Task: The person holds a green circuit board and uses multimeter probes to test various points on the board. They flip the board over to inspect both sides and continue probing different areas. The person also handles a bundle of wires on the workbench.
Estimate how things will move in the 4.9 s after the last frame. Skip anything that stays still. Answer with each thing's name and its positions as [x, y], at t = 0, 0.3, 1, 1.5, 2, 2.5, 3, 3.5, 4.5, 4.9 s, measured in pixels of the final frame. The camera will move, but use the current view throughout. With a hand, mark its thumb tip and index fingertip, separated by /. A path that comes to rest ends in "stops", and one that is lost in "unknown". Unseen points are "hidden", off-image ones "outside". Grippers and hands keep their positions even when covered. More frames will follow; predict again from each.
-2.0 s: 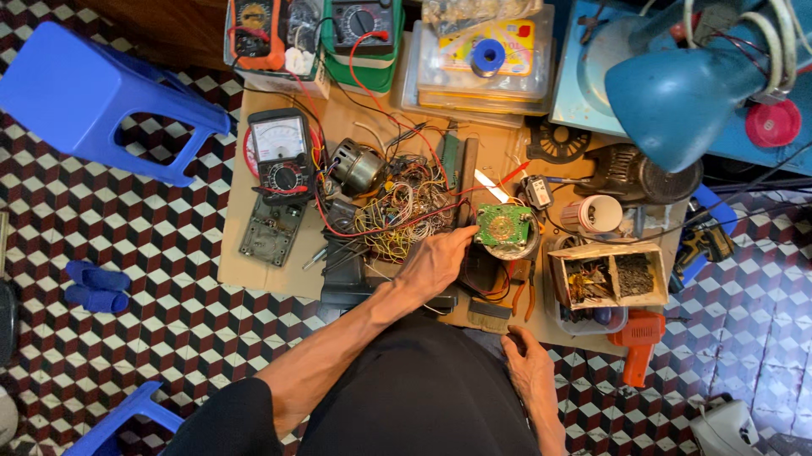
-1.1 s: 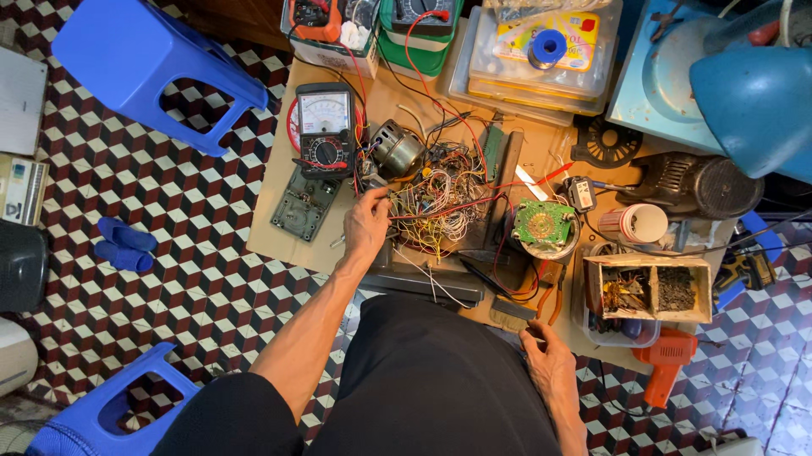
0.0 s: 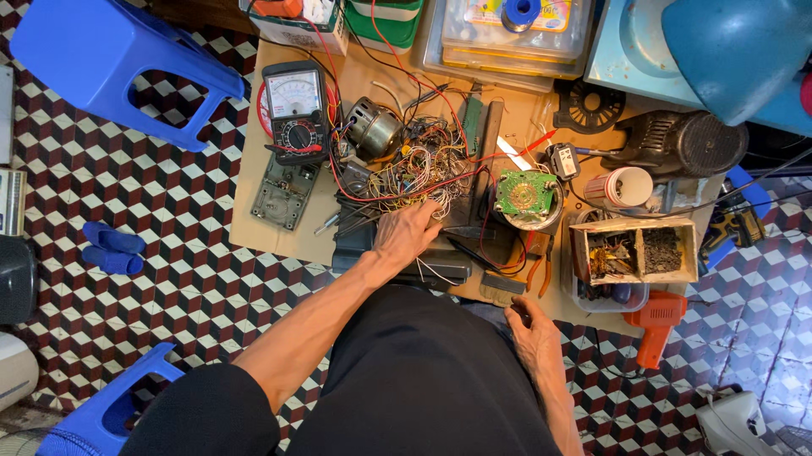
tangled bundle of wires: [419, 177] [426, 171] [398, 175] [410, 166] [406, 164] [393, 165] [387, 178] [401, 200] [404, 208] [410, 193]
left hand: [439, 228]/[435, 208] [442, 200]/[439, 193] [362, 143]/[368, 141] [364, 127]/[376, 127] [352, 129]/[367, 126] [326, 126]/[342, 125] [326, 141]/[334, 147] [374, 179]/[364, 184] [397, 173]/[381, 179] [383, 169]/[391, 150]
right hand: [507, 309]/[516, 298] [517, 300]/[521, 290] [445, 221]/[446, 197] [475, 192]/[466, 191] [497, 195]/[489, 185] [558, 216]/[559, 198] [616, 224]/[608, 206] [545, 248]/[530, 241] [506, 257]/[496, 254] [510, 262]/[501, 251]

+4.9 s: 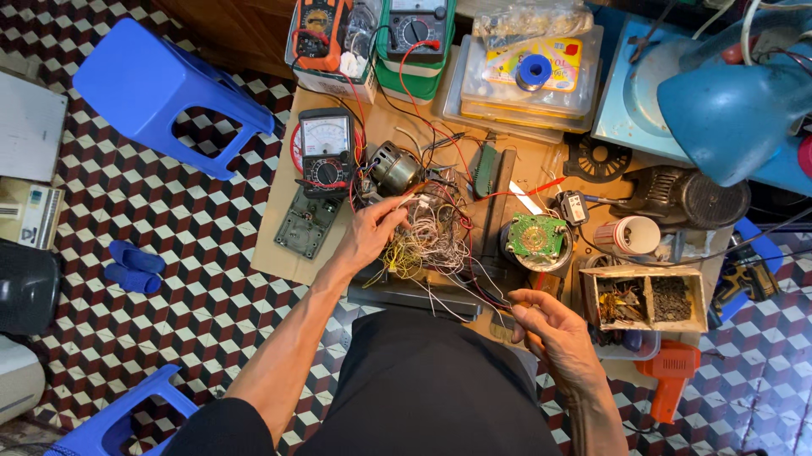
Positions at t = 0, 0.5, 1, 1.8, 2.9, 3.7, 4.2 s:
tangled bundle of wires: [426, 236] [440, 230] [431, 219] [426, 224] [435, 205] [414, 199] [412, 200]
left hand: [402, 212]/[410, 195] [413, 206]/[428, 201] [392, 176]/[402, 162] [484, 258]/[488, 249] [396, 188]/[409, 186] [378, 176]/[388, 184] [377, 178]/[386, 182]
right hand: [519, 307]/[511, 295] [507, 291]/[497, 280] [565, 309]/[556, 289] [554, 328]/[541, 308] [454, 311]/[438, 300] [440, 323]/[429, 315] [424, 345]/[415, 322]

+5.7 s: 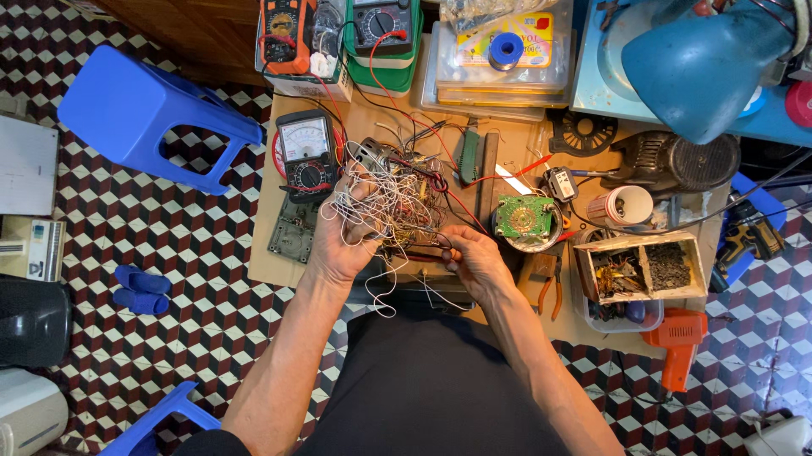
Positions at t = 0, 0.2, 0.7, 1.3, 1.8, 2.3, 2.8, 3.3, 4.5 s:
tangled bundle of wires: [384, 203] [383, 202] [397, 206] [402, 210] [403, 215] [406, 212] [393, 190] [407, 163] [424, 138]
left hand: [348, 178]/[357, 169] [342, 177]/[346, 176] [338, 167]/[346, 175] [352, 173]/[359, 174] [357, 177]/[360, 179] [364, 175]/[359, 182] [354, 163]/[366, 162] [372, 147]/[375, 124] [434, 169]/[420, 171]
right hand: [445, 232]/[443, 232] [458, 236]/[461, 229] [496, 232]/[498, 219] [510, 226]/[515, 213] [522, 226]/[522, 209] [520, 235]/[515, 216] [529, 223]/[520, 202] [596, 290]/[589, 280] [490, 282]/[480, 284]

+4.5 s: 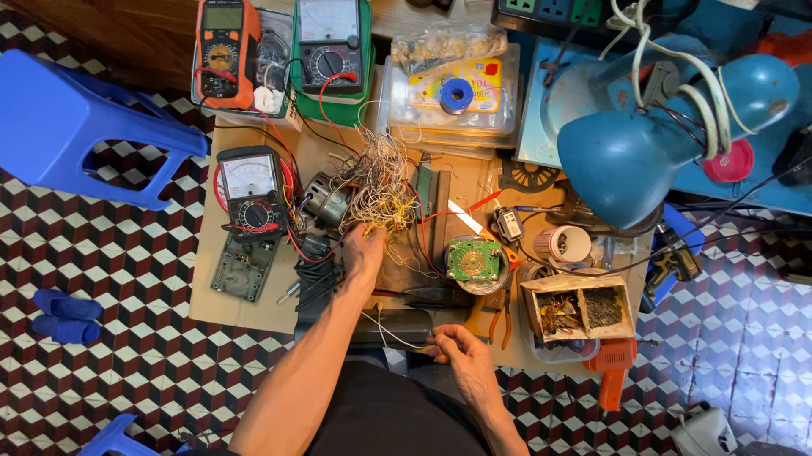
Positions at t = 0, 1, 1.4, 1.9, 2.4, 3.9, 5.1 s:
tangled bundle of wires: [378, 187] [338, 217] [342, 221] [351, 213] [349, 212] [344, 213] [352, 217]
left hand: [388, 220]/[375, 218] [348, 291]/[353, 275] [354, 352]/[371, 305] [329, 247]/[328, 225] [325, 245]/[326, 244] [319, 291]/[338, 288] [340, 230]/[325, 207]
right hand: [442, 334]/[434, 334] [414, 274]/[394, 273] [422, 284]/[399, 280] [451, 295]/[424, 284] [410, 261]/[397, 251] [345, 332]/[353, 314] [338, 342]/[338, 332]

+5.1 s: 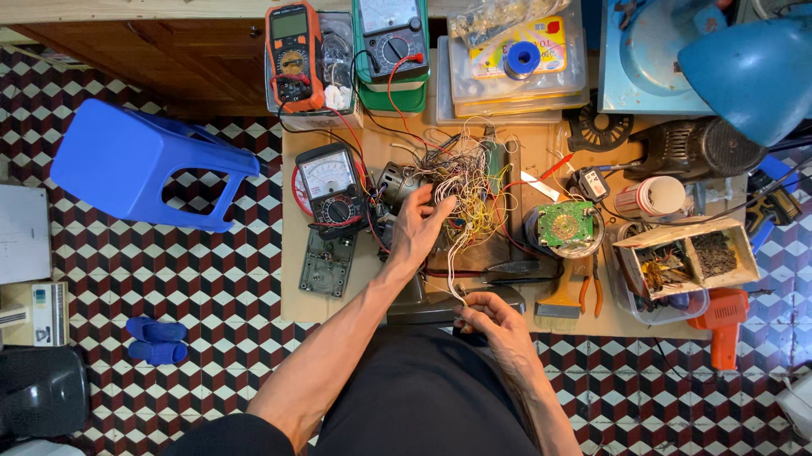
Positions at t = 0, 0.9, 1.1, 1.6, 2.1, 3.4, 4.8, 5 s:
tangled bundle of wires: [462, 187] [468, 202] [466, 201] [470, 194] [475, 207] [489, 255] [527, 225] [532, 234]
left hand: [452, 201]/[427, 184] [463, 260]/[464, 253] [465, 272]/[467, 263] [437, 188]/[427, 180] [456, 223]/[452, 220] [512, 350]/[521, 329] [502, 237]/[505, 225] [498, 232]/[501, 221]
right hand: [467, 310]/[462, 302] [465, 280]/[467, 269] [476, 246]/[477, 237] [464, 230]/[468, 208] [473, 246]/[479, 232] [520, 307]/[518, 297] [664, 274]/[637, 266] [688, 302]/[646, 273]

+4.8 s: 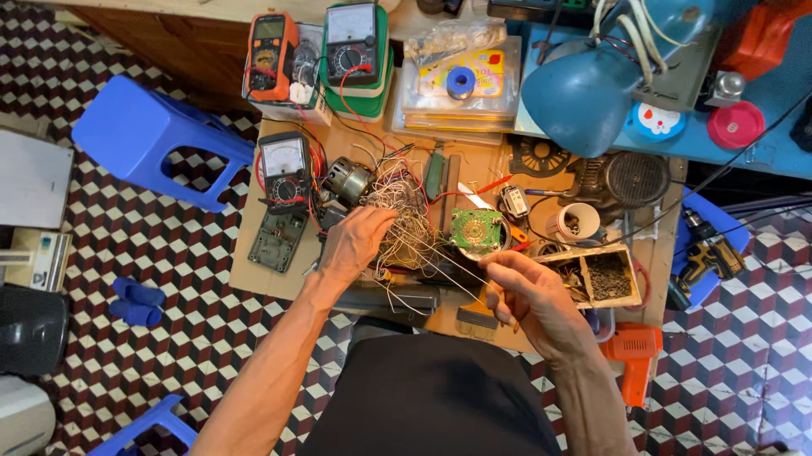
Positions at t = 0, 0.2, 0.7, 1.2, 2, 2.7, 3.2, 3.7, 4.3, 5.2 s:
tangled bundle of wires: [401, 213] [398, 219] [395, 222] [392, 234] [388, 210] [382, 183] [378, 184] [383, 193] [392, 202] [382, 213]
left hand: [389, 225]/[393, 215] [391, 222]/[395, 213] [393, 215]/[397, 203] [392, 216]/[381, 200] [386, 197]/[382, 196] [372, 201]/[374, 204] [342, 187]/[345, 192] [335, 187]/[338, 192] [368, 205]/[365, 211] [338, 197]/[339, 199]
right hand: [498, 269]/[487, 263] [490, 285]/[472, 260] [461, 274]/[454, 217] [378, 183]/[364, 140] [357, 90]/[345, 81] [384, 210]/[392, 189] [384, 209]/[390, 207] [397, 209]/[397, 207] [405, 213]/[406, 213] [487, 317]/[505, 312]

